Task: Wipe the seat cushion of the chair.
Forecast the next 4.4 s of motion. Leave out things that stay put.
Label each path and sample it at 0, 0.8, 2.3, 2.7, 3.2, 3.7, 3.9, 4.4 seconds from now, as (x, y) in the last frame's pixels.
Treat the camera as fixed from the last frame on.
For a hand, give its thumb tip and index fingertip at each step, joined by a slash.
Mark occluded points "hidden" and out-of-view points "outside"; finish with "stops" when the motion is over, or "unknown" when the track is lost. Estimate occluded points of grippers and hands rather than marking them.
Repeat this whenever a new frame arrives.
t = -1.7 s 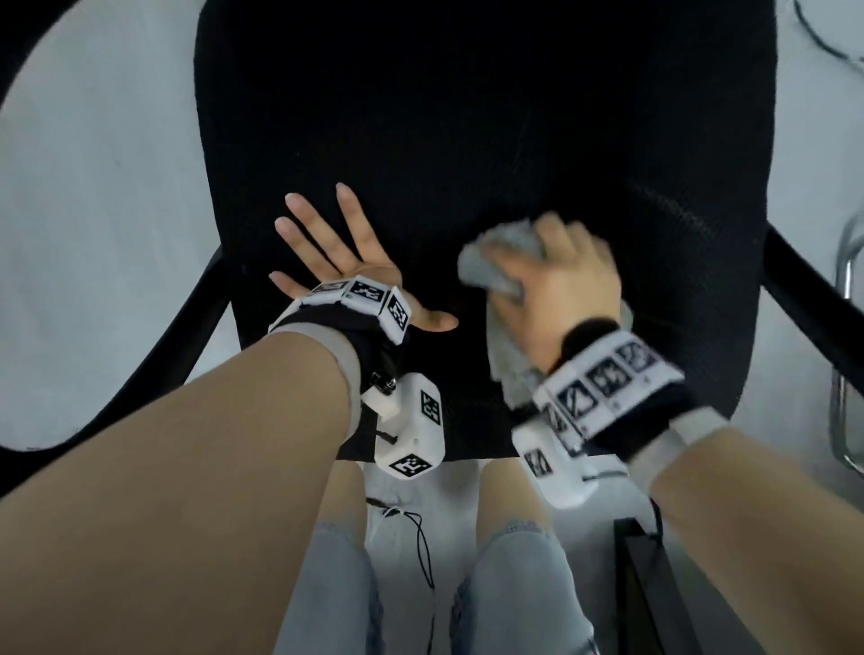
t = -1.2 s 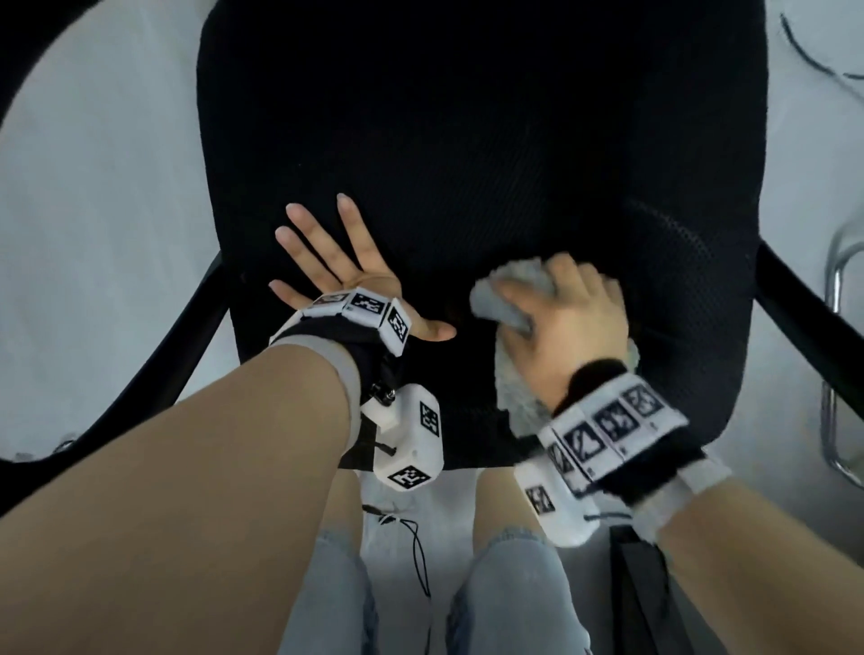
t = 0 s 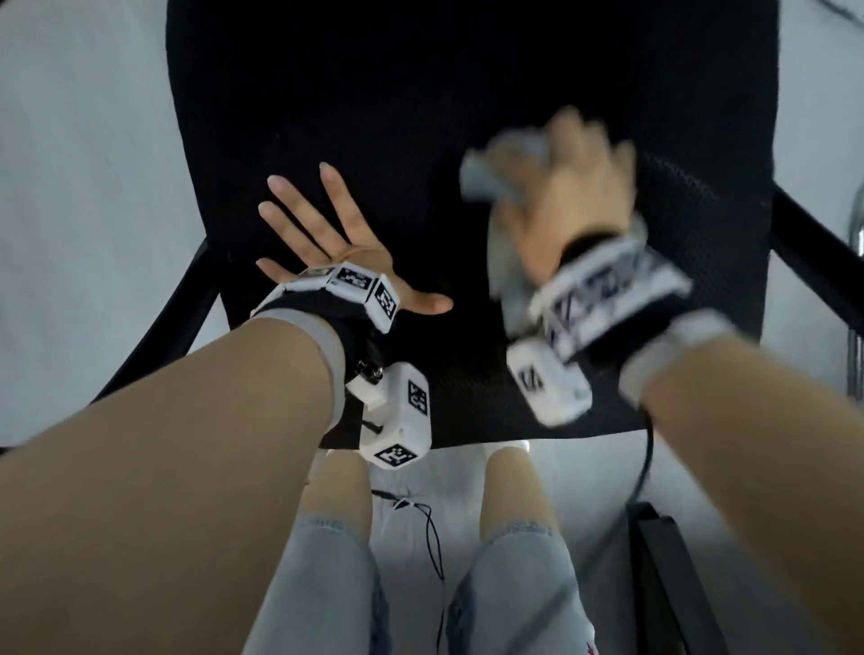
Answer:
light blue-grey rag: (505, 209) (596, 326) (626, 265) (651, 188) (646, 204) (658, 169) (607, 321) (646, 303)
black office chair with mesh back: (473, 169) (472, 147) (475, 152) (476, 147) (479, 149) (499, 146) (480, 148) (483, 172)
left hand: (488, 267)/(321, 163) (557, 331)/(468, 164) (560, 317)/(463, 164) (538, 320)/(463, 168) (548, 321)/(459, 165) (591, 205)/(459, 130) (556, 307)/(455, 163) (450, 357)/(361, 196)
right hand: (505, 180)/(500, 140) (587, 328)/(587, 270) (640, 244)/(644, 195) (677, 160)/(685, 110) (680, 173)/(689, 126) (698, 134)/(713, 85) (617, 319)/(605, 276) (653, 259)/(681, 215)

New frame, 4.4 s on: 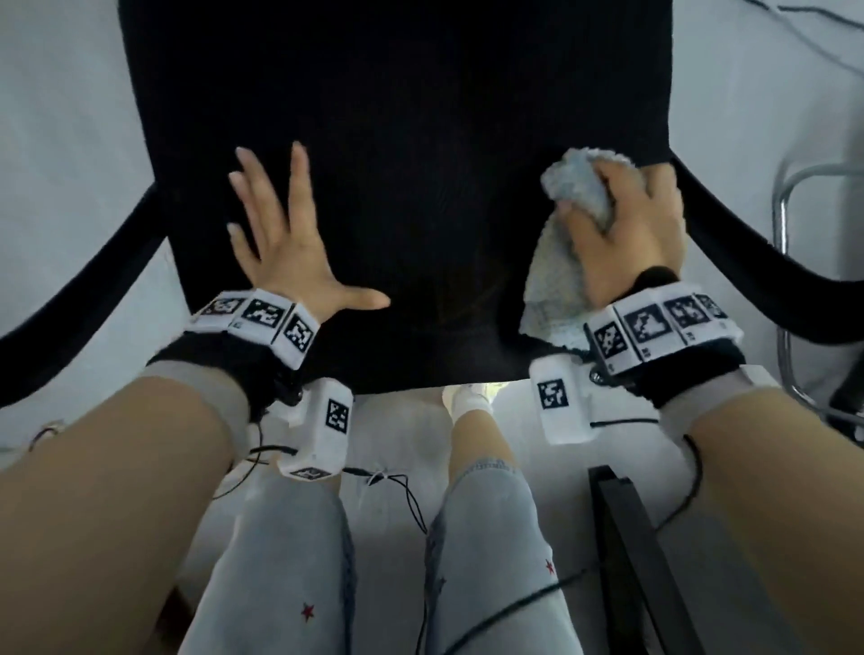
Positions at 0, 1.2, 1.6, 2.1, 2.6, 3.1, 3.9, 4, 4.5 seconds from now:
light blue-grey rag: (564, 243) (453, 230) (425, 225) (541, 212) (557, 236) (516, 253) (586, 211) (466, 211) (595, 218)
black office chair with mesh back: (412, 122) (406, 159) (432, 135) (449, 161) (454, 151) (443, 132) (438, 137) (440, 141) (443, 135)
left hand: (394, 299)/(302, 146) (331, 351)/(240, 222) (368, 317)/(281, 184) (358, 333)/(285, 191) (358, 336)/(285, 192) (313, 333)/(257, 174) (320, 333)/(264, 179) (320, 333)/(265, 179) (326, 329)/(266, 180)
right hand: (565, 200)/(589, 163) (468, 241)/(452, 202) (429, 232)/(454, 187) (550, 216)/(585, 184) (579, 239)/(588, 196) (533, 256)/(527, 232) (589, 225)/(614, 180) (487, 237)/(501, 195) (607, 223)/(627, 177)

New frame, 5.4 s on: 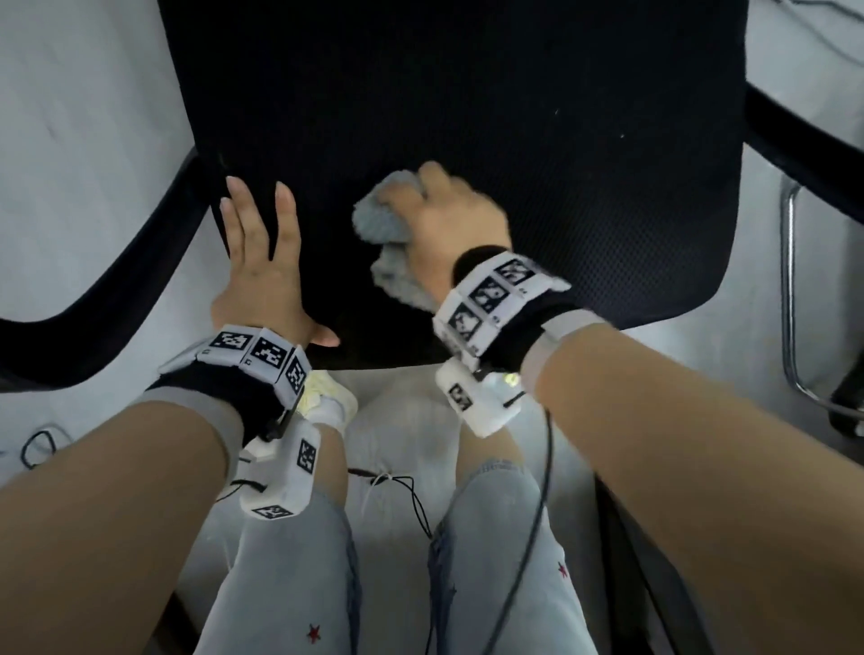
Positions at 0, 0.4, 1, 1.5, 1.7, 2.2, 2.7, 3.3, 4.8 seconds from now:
light blue-grey rag: (387, 230) (398, 171) (450, 167) (634, 145) (324, 251) (372, 228) (363, 206) (279, 387) (301, 95)
black office chair with mesh back: (466, 115) (466, 113) (467, 102) (457, 88) (468, 98) (455, 79) (453, 81) (432, 103) (420, 62)
left hand: (339, 338)/(278, 181) (349, 332)/(289, 178) (350, 333)/(289, 179) (350, 336)/(288, 179) (340, 319)/(281, 183) (334, 335)/(279, 174) (309, 347)/(245, 283) (249, 369)/(271, 331) (284, 335)/(253, 269)
right hand: (413, 232)/(413, 178) (408, 194)/(425, 143) (462, 187)/(491, 138) (644, 147)/(667, 116) (333, 239)/(330, 196) (382, 228)/(382, 184) (385, 224)/(371, 173) (300, 379)/(282, 354) (277, 44)/(288, 9)

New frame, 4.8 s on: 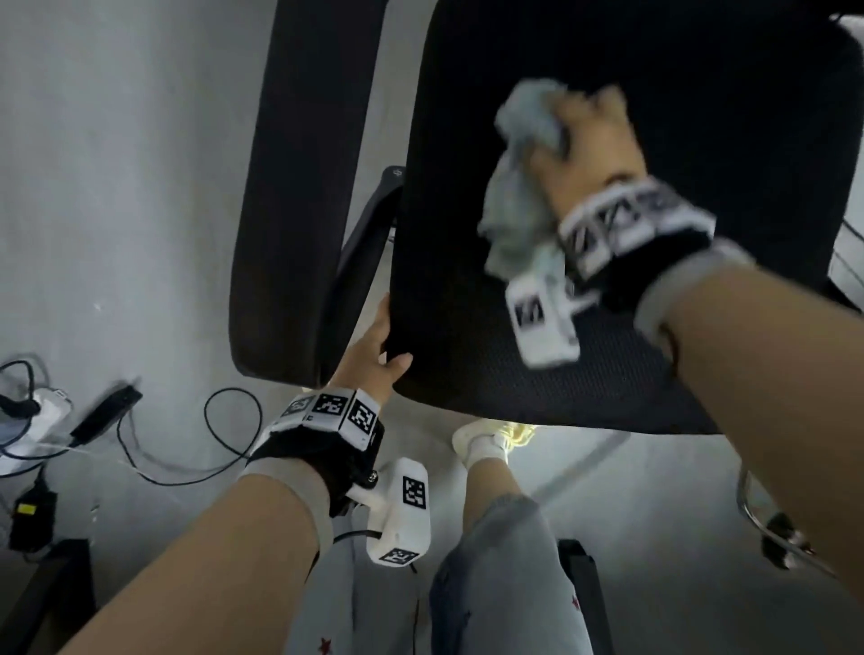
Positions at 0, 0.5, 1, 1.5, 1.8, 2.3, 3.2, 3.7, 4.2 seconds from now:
light blue-grey rag: (520, 176) (441, 447) (605, 400) (643, 366) (593, 408) (564, 340) (509, 211) (509, 216) (575, 211)
black office chair with mesh back: (628, 189) (626, 204) (624, 213) (620, 216) (647, 206) (651, 201) (655, 187) (653, 191) (651, 192)
left hand: (410, 358)/(395, 290) (401, 356)/(389, 289) (382, 326)/(379, 279) (443, 301)/(364, 285) (469, 322)/(385, 244) (485, 336)/(433, 230) (491, 255)/(432, 221) (485, 315)/(446, 229) (502, 336)/(433, 236)
right hand: (534, 140)/(536, 111) (449, 456)/(418, 441) (625, 401)/(618, 363) (658, 369)/(682, 326) (591, 428)/(587, 374) unknown

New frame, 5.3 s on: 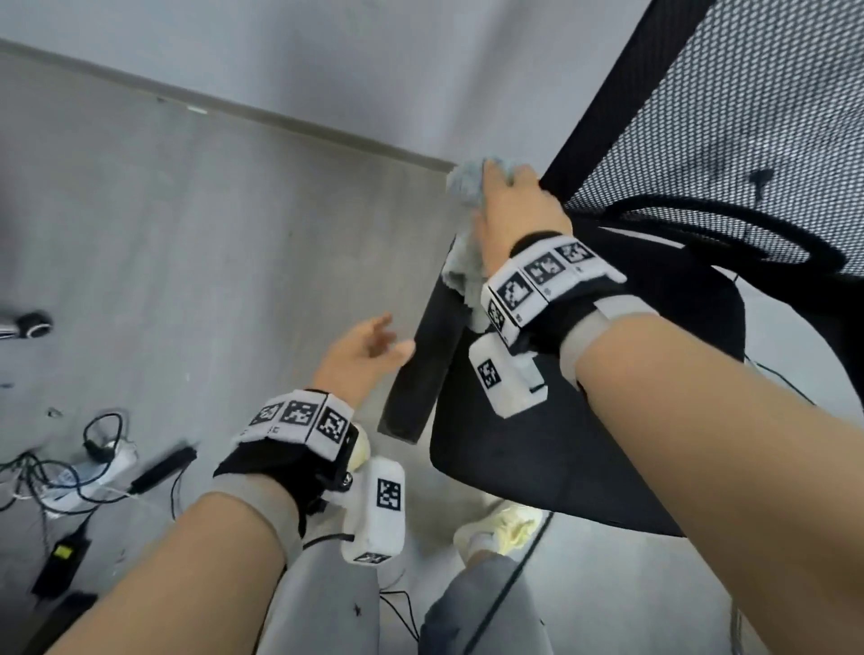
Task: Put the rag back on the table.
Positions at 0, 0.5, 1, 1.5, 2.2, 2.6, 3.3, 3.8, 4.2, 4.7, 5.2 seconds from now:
light blue-grey rag: (466, 230) (478, 216) (419, 354) (593, 425) outside (840, 383) (852, 577) (780, 618) outside outside outside
black office chair with mesh back: (594, 378) (562, 368) (591, 367) (585, 391) (630, 406) (650, 411) (658, 426) (645, 421) (620, 427) stops
left hand: (405, 343)/(396, 316) (410, 353)/(424, 368) (354, 331)/(430, 378) (290, 358)/(337, 355) (738, 507)/(714, 501) (766, 557)/(758, 568) (777, 516)/(802, 566) (783, 546)/(779, 566) (743, 626)/(725, 623) outside unknown
right hand: (490, 201)/(494, 152) (494, 208)/(495, 178) (435, 367)/(404, 331) (603, 420)/(581, 383) outside outside/(855, 360) (853, 612)/(822, 558) (753, 648)/(775, 621) outside/(689, 632) outside outside

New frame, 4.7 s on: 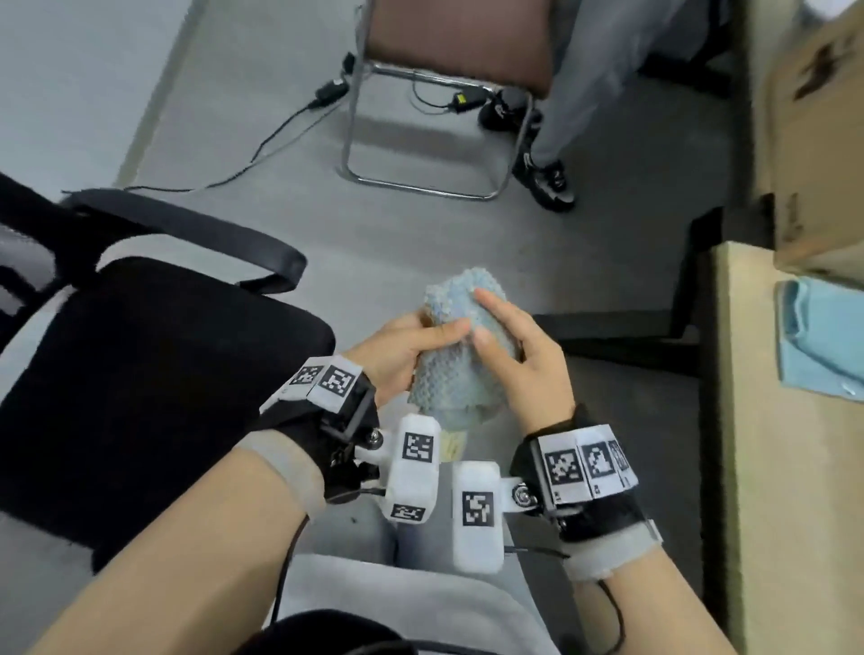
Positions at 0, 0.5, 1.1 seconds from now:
light blue-grey rag: (459, 351) outside outside
left hand: (469, 324)/(483, 315) outside outside
right hand: (465, 336)/(475, 287) outside outside

